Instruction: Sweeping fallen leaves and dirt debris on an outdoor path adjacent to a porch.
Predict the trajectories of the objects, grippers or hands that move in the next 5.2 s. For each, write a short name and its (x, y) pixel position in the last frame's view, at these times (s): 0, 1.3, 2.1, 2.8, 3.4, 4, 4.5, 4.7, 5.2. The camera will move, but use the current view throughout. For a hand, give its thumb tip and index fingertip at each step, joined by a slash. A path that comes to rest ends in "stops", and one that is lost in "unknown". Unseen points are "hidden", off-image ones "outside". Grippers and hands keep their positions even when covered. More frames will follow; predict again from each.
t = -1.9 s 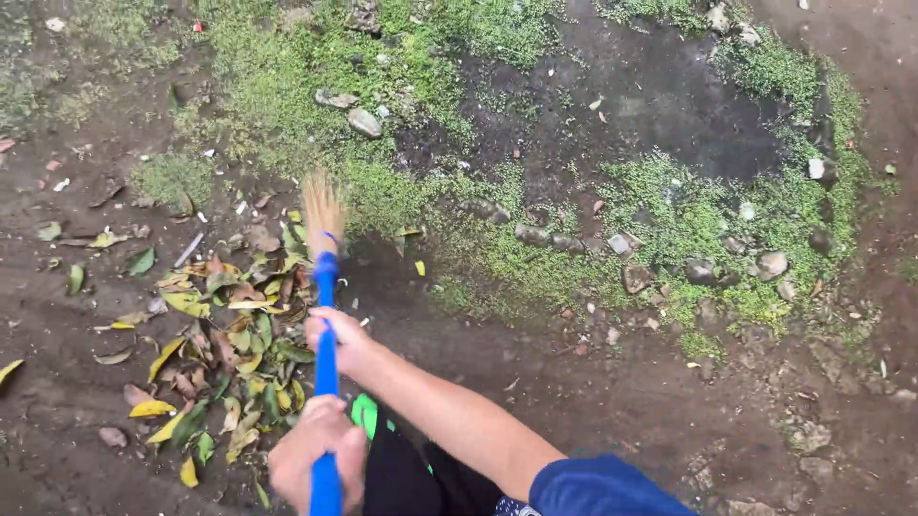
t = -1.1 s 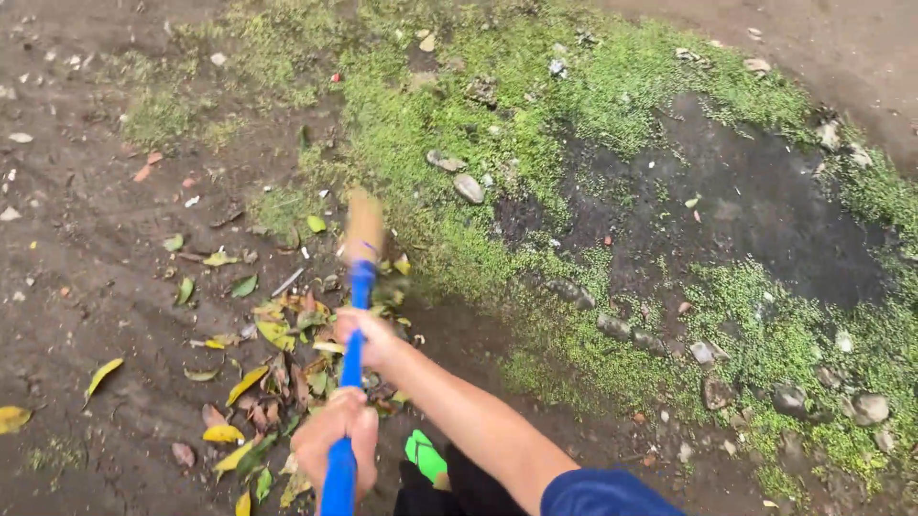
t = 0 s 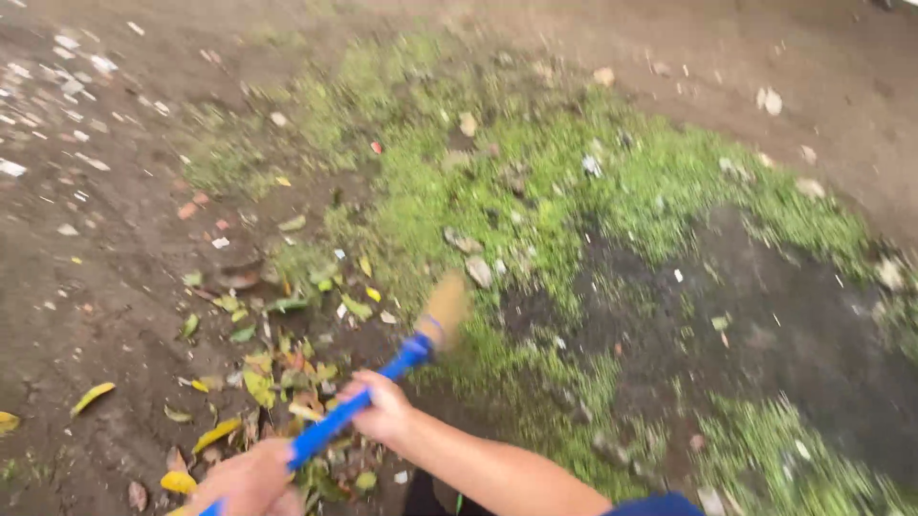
blue-handled stick broom: (366, 396) (219, 149) (234, 412) (352, 398) (220, 204) (294, 259) (230, 231) (252, 364) (180, 384)
pile of fallen leaves: (273, 401) (273, 401) (273, 401) (273, 401) (236, 393) (207, 371) (172, 331) (155, 341) (84, 381)
left hand: (256, 503)/(265, 512) (178, 101)/(182, 126) (200, 322)/(236, 337) (328, 369)/(350, 368) (229, 151)/(249, 177) (284, 244)/(303, 252) (237, 201)/(254, 214) (249, 326)/(256, 330) (199, 341)/(221, 356)
right hand: (355, 373)/(365, 378) (301, 245)/(278, 282) (222, 168)/(139, 244) (285, 271)/(321, 270) (320, 105)/(322, 99) (286, 135)/(317, 151) (302, 14)/(312, 48) (237, 150)/(246, 171) (156, 323)/(191, 314)

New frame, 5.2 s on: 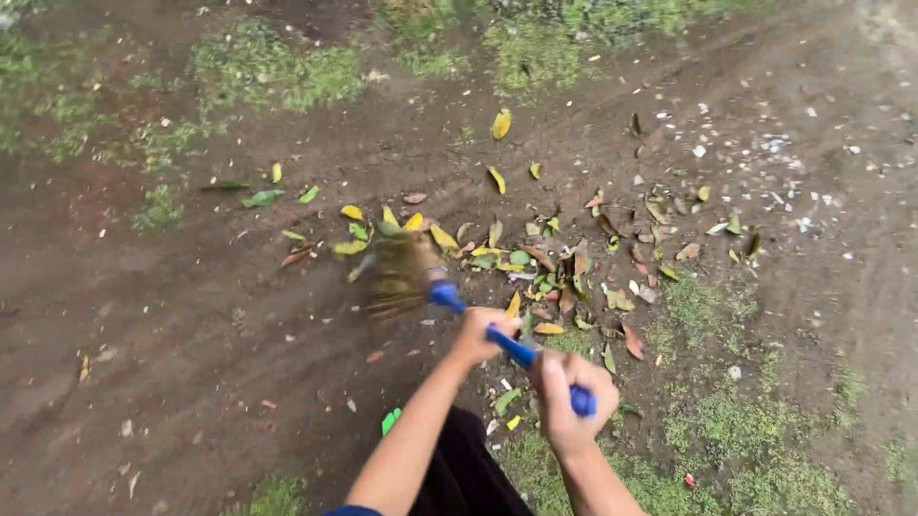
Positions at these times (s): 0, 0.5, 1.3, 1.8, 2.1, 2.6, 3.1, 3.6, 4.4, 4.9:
blue-handled stick broom: (480, 324) (498, 286) (496, 200) (439, 198) (362, 150) (256, 141) (334, 121) (321, 122) (472, 153) (632, 119)
pile of fallen leaves: (509, 258) (546, 223) (555, 225) (555, 225) (555, 225) (555, 225) (555, 225) (555, 225) (555, 225) (641, 71)
left hand: (516, 323)/(496, 335) (549, 311)/(543, 311) (539, 219)/(518, 235) (478, 210)/(463, 231) (417, 166)/(403, 182) (311, 159)/(300, 171) (377, 128)/(366, 135) (378, 158)/(360, 170) (504, 201)/(484, 209) (670, 182)/(636, 181)
right hand: (541, 361)/(541, 392) (667, 419)/(655, 425) (632, 254)/(634, 280) (541, 201)/(542, 224) (497, 161)/(497, 186) (299, 111)/(296, 129) unknown

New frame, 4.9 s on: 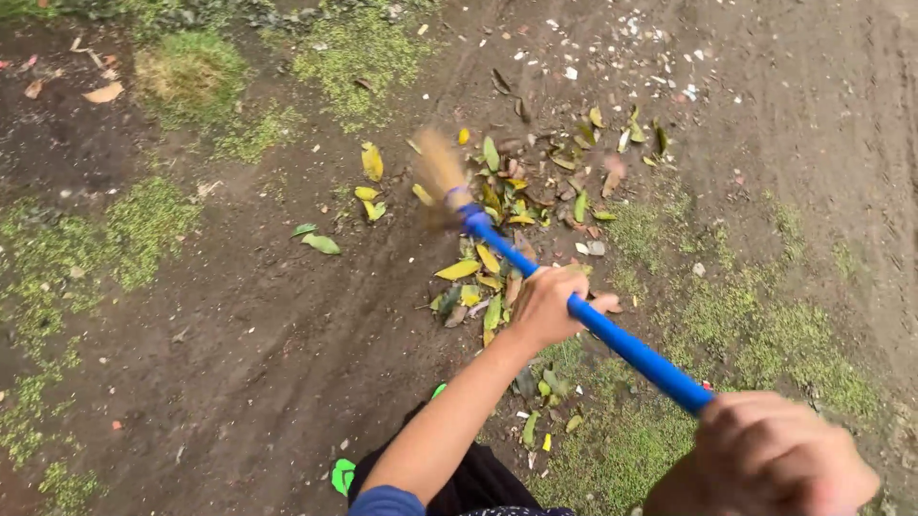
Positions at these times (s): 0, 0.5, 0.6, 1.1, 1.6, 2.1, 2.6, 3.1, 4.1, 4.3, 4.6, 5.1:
blue-handled stick broom: (538, 280) (565, 293) (569, 272) (402, 202) (463, 113) (430, 93) outside outside outside outside outside outside
pile of fallen leaves: (516, 215) (578, 208) (580, 209) (553, 205) stops
left hand: (606, 302)/(568, 307) (592, 299)/(574, 314) (598, 280)/(578, 294) (458, 218)/(445, 235) (507, 153)/(495, 166) (475, 140)/(469, 141) (553, 30)/(533, 50) (449, 34)/(437, 48) outside outside outside outside
right hand: (805, 486)/(761, 481) (699, 346)/(697, 380) (670, 354)/(675, 378) (573, 221)/(573, 252) (492, 142)/(505, 174) (617, 37)/(586, 71) outside/(569, 7) outside outside outside outside outside

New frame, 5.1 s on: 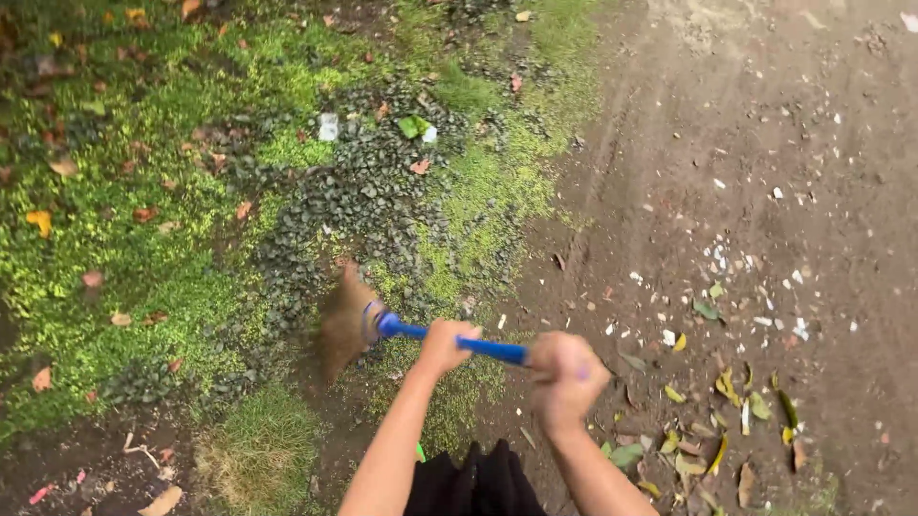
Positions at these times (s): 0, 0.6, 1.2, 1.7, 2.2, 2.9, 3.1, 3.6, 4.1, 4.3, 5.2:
blue-handled stick broom: (442, 338) (452, 248) (544, 119) (513, 118) (414, 12) outside outside outside (478, 10) outside outside
clear plastic wrapper: (328, 126) (328, 126) (328, 126) (328, 126) (328, 126) outside outside stops
left hand: (477, 342)/(468, 346) (502, 269)/(485, 279) (578, 157)/(556, 169) (546, 158)/(525, 169) (457, 69)/(441, 77) (509, 51)/(493, 62) (511, 47)/(499, 56) (523, 64)/(505, 70) (502, 56)/(489, 66) (559, 27)/(544, 39) (641, 12)/(618, 15)
right hand: (556, 348)/(550, 379) (623, 251)/(598, 281) (680, 140)/(659, 175) (598, 95)/(588, 128) outside/(501, 12) outside outside outside outside/(534, 2) outside outside

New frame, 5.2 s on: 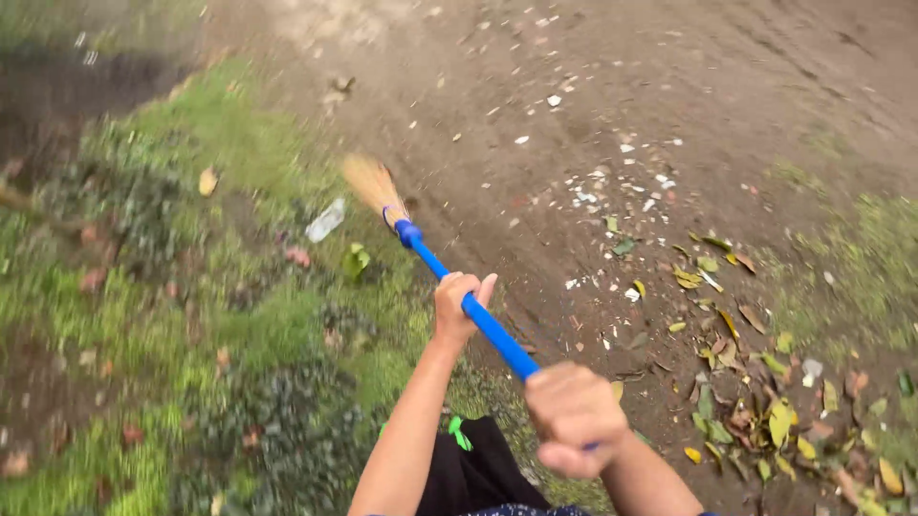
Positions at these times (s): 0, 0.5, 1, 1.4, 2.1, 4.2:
blue-handled stick broom: (450, 285) (469, 325) (689, 397) outside (730, 512) (893, 496)
left hand: (493, 275)/(473, 297) (503, 324)/(482, 336) (693, 424)/(655, 412) outside (700, 483)/(680, 483) outside
right hand: (562, 442)/(584, 437) (565, 369)/(562, 400) outside (697, 471)/(721, 504) (665, 507)/(639, 495) (844, 480)/(842, 488)

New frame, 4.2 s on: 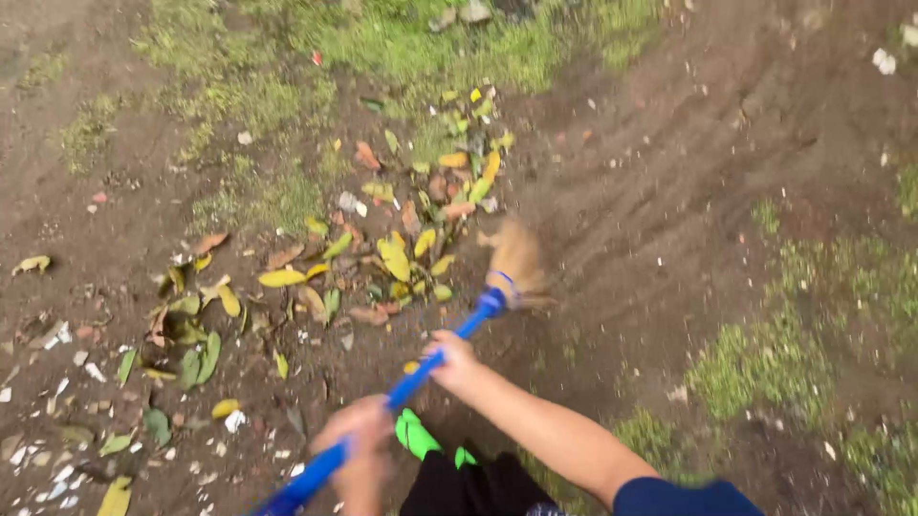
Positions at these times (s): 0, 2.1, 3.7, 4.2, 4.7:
blue-handled stick broom: (438, 357) (489, 133) (395, 21) (494, 28) outside
pile of fallen leaves: (351, 258) (351, 258) (303, 30) outside outside
left hand: (373, 411)/(380, 417) (464, 132)/(465, 134) unknown
right hand: (434, 331)/(441, 337) (473, 142)/(480, 146) (383, 18)/(397, 26) (476, 60)/(481, 59) outside

